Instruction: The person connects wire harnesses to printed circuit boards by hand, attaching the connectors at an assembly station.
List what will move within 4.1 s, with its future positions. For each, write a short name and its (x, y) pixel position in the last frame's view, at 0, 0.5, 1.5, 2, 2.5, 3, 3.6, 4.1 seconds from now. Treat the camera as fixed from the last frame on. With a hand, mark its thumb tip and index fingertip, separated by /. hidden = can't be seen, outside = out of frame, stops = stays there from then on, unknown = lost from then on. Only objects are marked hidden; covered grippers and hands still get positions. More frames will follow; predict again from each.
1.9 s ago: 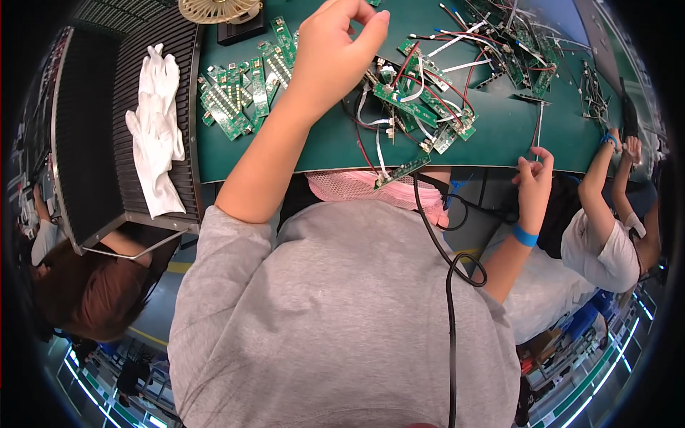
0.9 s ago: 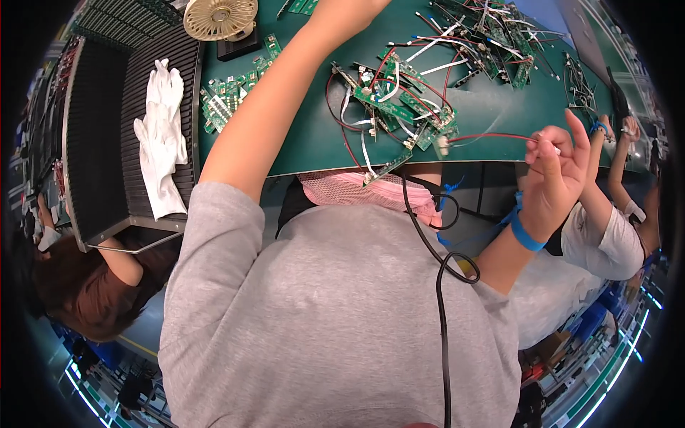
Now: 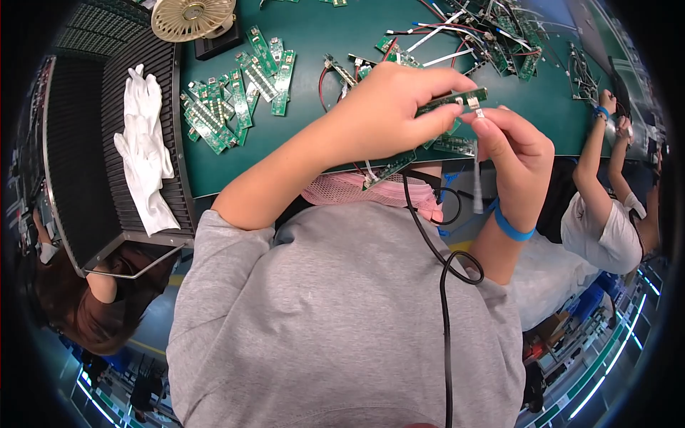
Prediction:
long green circuit board: (452, 101) (466, 100) (421, 168) (425, 178) (437, 191) (443, 191) (426, 149) (420, 148)
small circuit board with wire harness and ribbon cable: (454, 144) (453, 148) (456, 149) (460, 158) (461, 158) (462, 159) (453, 132) (459, 120)
left hand: (455, 109)/(469, 93) (444, 116)/(466, 94) (431, 141)/(436, 113) (438, 155)/(439, 129) (441, 165)/(431, 139) (446, 165)/(437, 142) (447, 102)/(449, 114) (447, 98)/(453, 111)
right hand: (476, 124)/(472, 114) (464, 117)/(469, 130) (465, 123)/(463, 132) (468, 133)/(468, 141) (465, 139)/(464, 143) (466, 139)/(465, 142) (485, 135)/(475, 115) (464, 130)/(460, 120)

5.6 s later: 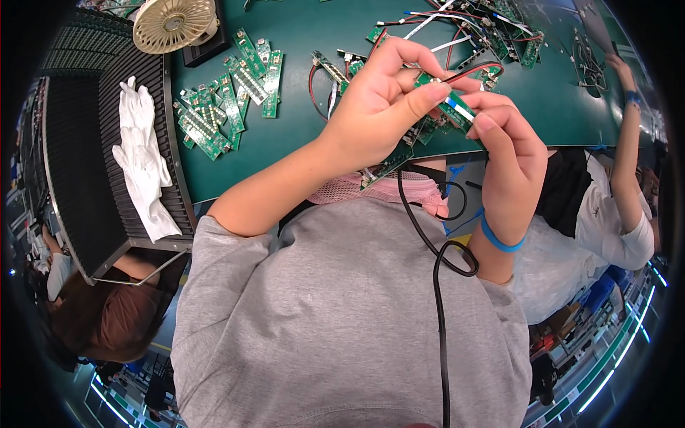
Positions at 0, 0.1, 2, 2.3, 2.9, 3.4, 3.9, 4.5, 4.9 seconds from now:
long green circuit board: (448, 104) (449, 104) (453, 108) (453, 108) (441, 103) (430, 93) (403, 94) (389, 79) (389, 79)
small circuit board with wire harness and ribbon cable: (484, 79) (478, 72) (473, 72) (473, 72) (478, 69) (477, 68) (445, 80) (439, 75) (439, 75)
small circuit board with wire harness and ribbon cable: hidden hidden hidden hidden hidden hidden hidden (535, 41) (561, 53)
left hand: (440, 88)/(436, 65) (440, 90)/(435, 67) (439, 91)/(437, 70) (440, 92)/(439, 70) (443, 107)/(434, 69) (435, 97)/(421, 63) (405, 72)/(403, 47) outside outside

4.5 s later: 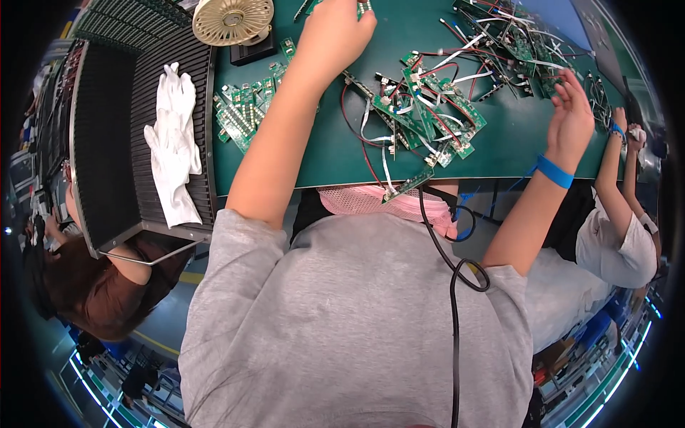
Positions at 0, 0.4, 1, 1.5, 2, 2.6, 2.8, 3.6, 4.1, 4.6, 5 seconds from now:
long green circuit board: hidden hidden (398, 34) (422, 84) (444, 117) (468, 112) (475, 115) (455, 141) (441, 184) (441, 193) (451, 208)
small circuit board with wire harness and ribbon cable: (548, 78) (570, 90) (531, 123) (527, 133) (482, 146) hidden hidden (459, 184) (461, 180) (459, 185) (473, 199)
left hand: (374, 10)/outside (375, 5)/outside (400, 15)/(421, 10) (446, 61)/(465, 51) (468, 109)/(481, 84) (458, 126)/(481, 102) (455, 129)/(480, 103) (449, 148)/(463, 122) (450, 166)/(457, 138) (454, 170)/(452, 150) (461, 188)/(455, 164)
right hand: (570, 83)/(567, 70) (592, 105)/(591, 98) (561, 145)/(560, 136) (573, 138)/(567, 121) (515, 135)/(489, 136) (489, 130)/(475, 137) (484, 132)/(478, 141) (466, 149)/(469, 165) (467, 154)/(472, 168) (466, 158)/(471, 172) (473, 169)/(477, 182)

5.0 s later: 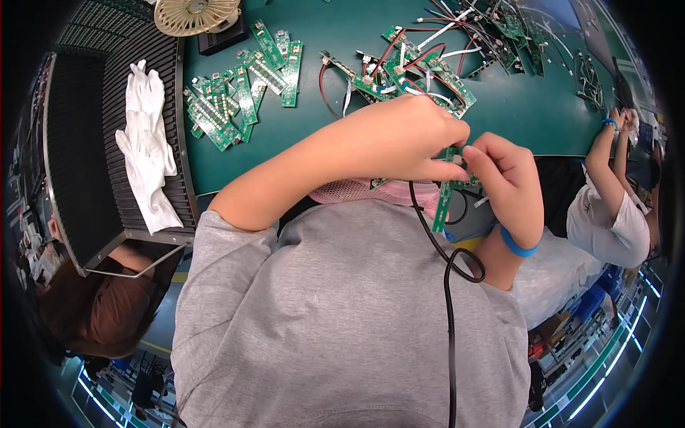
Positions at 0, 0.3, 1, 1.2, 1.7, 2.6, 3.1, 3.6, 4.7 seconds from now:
long green circuit board: (445, 193) (441, 171) (468, 124) (457, 111) (445, 104) (454, 93) (454, 93) (455, 93) (453, 88)
small circuit board with wire harness and ribbon cable: (467, 182) (464, 164) (443, 146) (443, 152) (447, 160) (448, 157) stops
left hand: (455, 171)/(447, 146) (467, 157)/(464, 134) (466, 126)/(472, 114) (463, 127)/(470, 118) (445, 54)/(443, 50) (434, 48)/(434, 55) (434, 48)/(434, 55) (434, 49)/(434, 56) (463, 93)/(448, 53)
right hand: (467, 151)/(471, 164) (515, 132)/(489, 134) (492, 130)/(475, 112) (486, 127)/(477, 122) (475, 121)/(466, 126) (481, 116)/(473, 123) stops

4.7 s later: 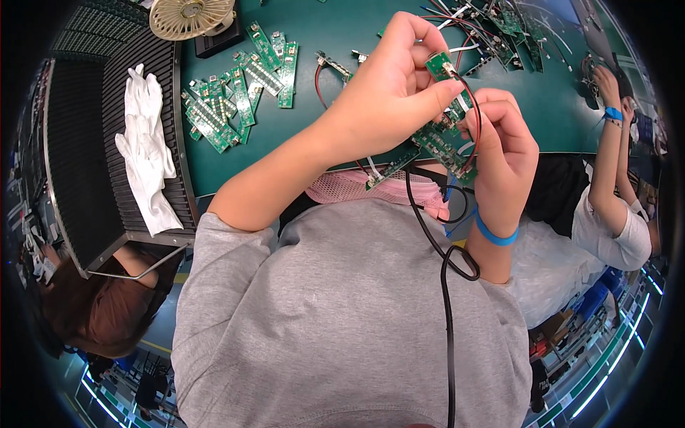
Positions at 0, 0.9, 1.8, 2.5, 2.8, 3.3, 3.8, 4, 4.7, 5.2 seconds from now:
long green circuit board: (452, 86) (375, 56) (400, 49) stops
small circuit board with wire harness and ribbon cable: (443, 152) (418, 104) (418, 104) (418, 104) (418, 104) hidden hidden hidden hidden hidden
long green circuit board: hidden hidden hidden hidden (391, 6) (442, 37) (475, 95) (472, 103) (458, 114) (465, 116)
small circuit board with wire harness and ribbon cable: hidden hidden hidden (501, 126) (478, 141) (462, 136) (473, 140) (472, 144) stops
left hand: (460, 91)/(445, 50) (365, 29)/outside outside outside outside (410, 10)/outside (442, 103)/(477, 76) (443, 120)/(474, 79) (436, 127)/(492, 97) (439, 139)/(483, 107)
right hand: (476, 115)/(471, 122) (517, 57)/(515, 50) (492, 101)/(492, 80) (577, 114)/(564, 94) (531, 105)/(511, 91) (490, 105)/(477, 92) (505, 115)/(494, 104) (500, 115)/(487, 108) (497, 119)/(484, 118) (494, 118)/(485, 130)

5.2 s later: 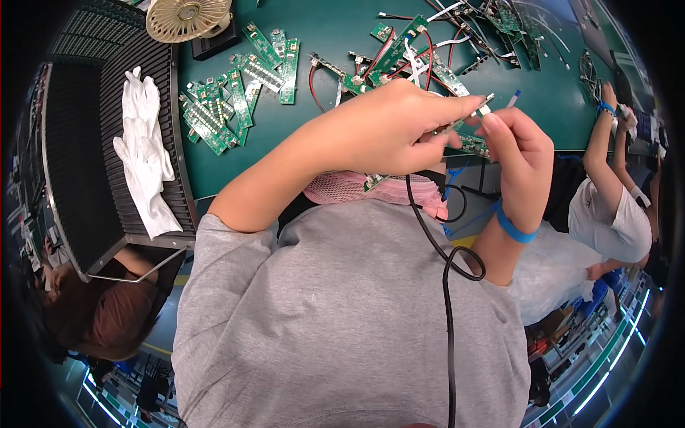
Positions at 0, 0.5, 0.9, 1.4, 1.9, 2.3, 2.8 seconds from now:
long green circuit board: (462, 116) (458, 115) (447, 156) (454, 161) (460, 129) (462, 114) (455, 100)
small circuit board with wire harness and ribbon cable: (472, 146) (465, 134) (464, 148) (468, 155) (474, 147) (461, 154) (461, 151)
left hand: (437, 139)/(480, 106) (454, 129)/(475, 104) (449, 135)/(457, 103) (450, 137)/(454, 110) (463, 133)/(471, 120) (464, 124)/(473, 113) (462, 111)/(469, 98)
right hand: (491, 117)/(482, 129) (475, 133)/(479, 134) (476, 129)/(478, 130) (474, 131)/(477, 134) (507, 123)/(509, 101) (495, 116)/(479, 95) (498, 123)/(483, 110)

